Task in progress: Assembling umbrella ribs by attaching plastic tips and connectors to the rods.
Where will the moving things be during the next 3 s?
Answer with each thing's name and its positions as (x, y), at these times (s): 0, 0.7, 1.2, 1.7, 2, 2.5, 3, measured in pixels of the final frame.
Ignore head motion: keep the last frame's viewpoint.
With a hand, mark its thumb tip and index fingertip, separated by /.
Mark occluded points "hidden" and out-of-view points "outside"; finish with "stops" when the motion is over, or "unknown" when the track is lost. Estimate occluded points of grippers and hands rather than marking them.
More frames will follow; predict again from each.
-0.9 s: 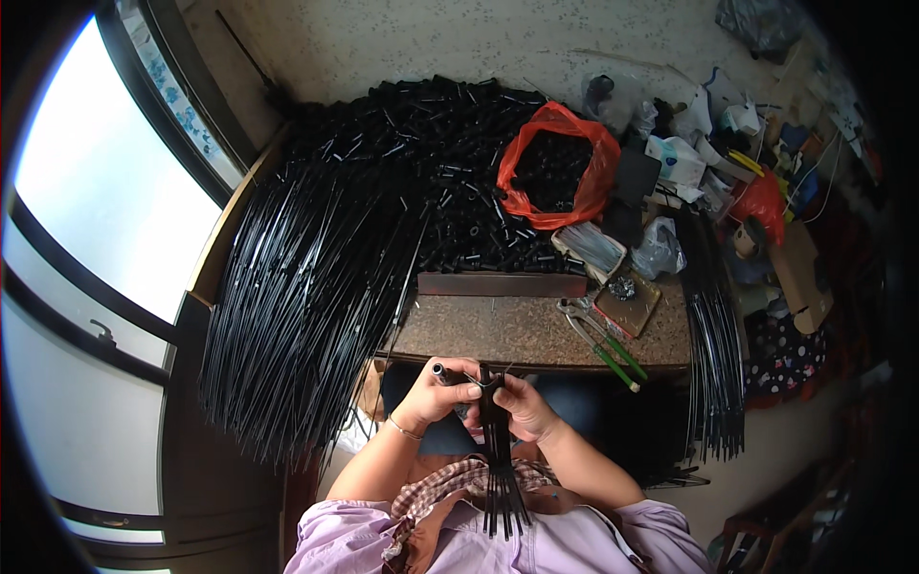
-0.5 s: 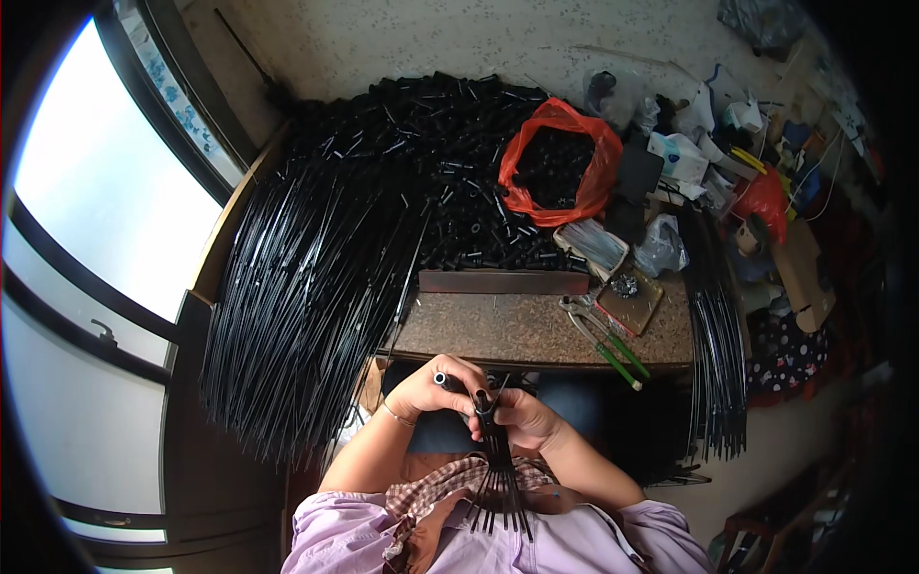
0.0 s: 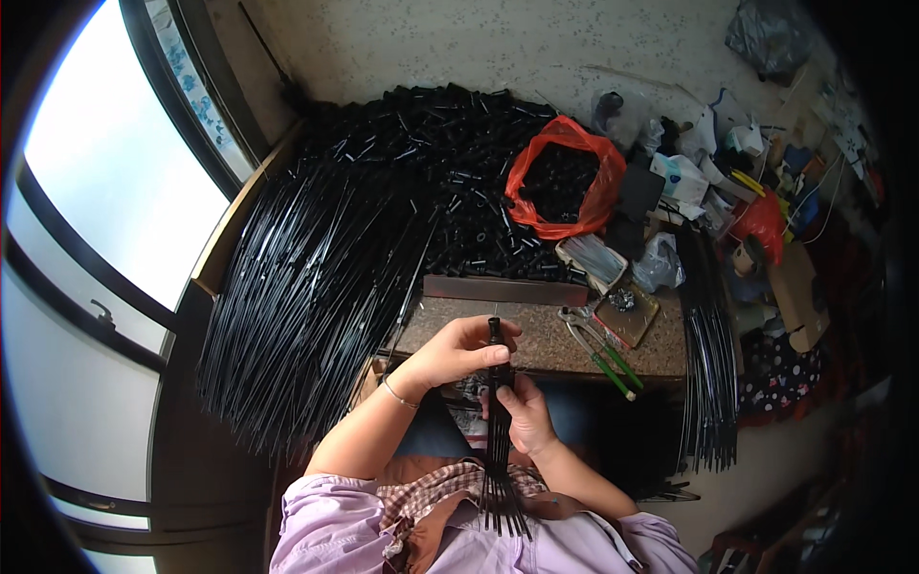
bundle of black umbrella ribs: (498, 438) (496, 441) (496, 443) (488, 451) (498, 446) (504, 390) (477, 416)
black plastic tubular connector: (495, 334) (496, 336) (480, 355) (520, 396) (522, 407) (523, 342) (483, 390)
left hand: (507, 351)/(519, 333) (499, 358)/(499, 338) (485, 375)/(487, 361) (493, 422)/(498, 406) (496, 426)/(500, 416) (520, 399)/(509, 349) (480, 426)/(494, 399)
right hand: (501, 389)/(497, 386) (500, 385)/(492, 383) (493, 397)/(485, 389) (511, 421)/(496, 410) (524, 426)/(503, 404) (511, 383)/(517, 366) (486, 421)/(496, 405)

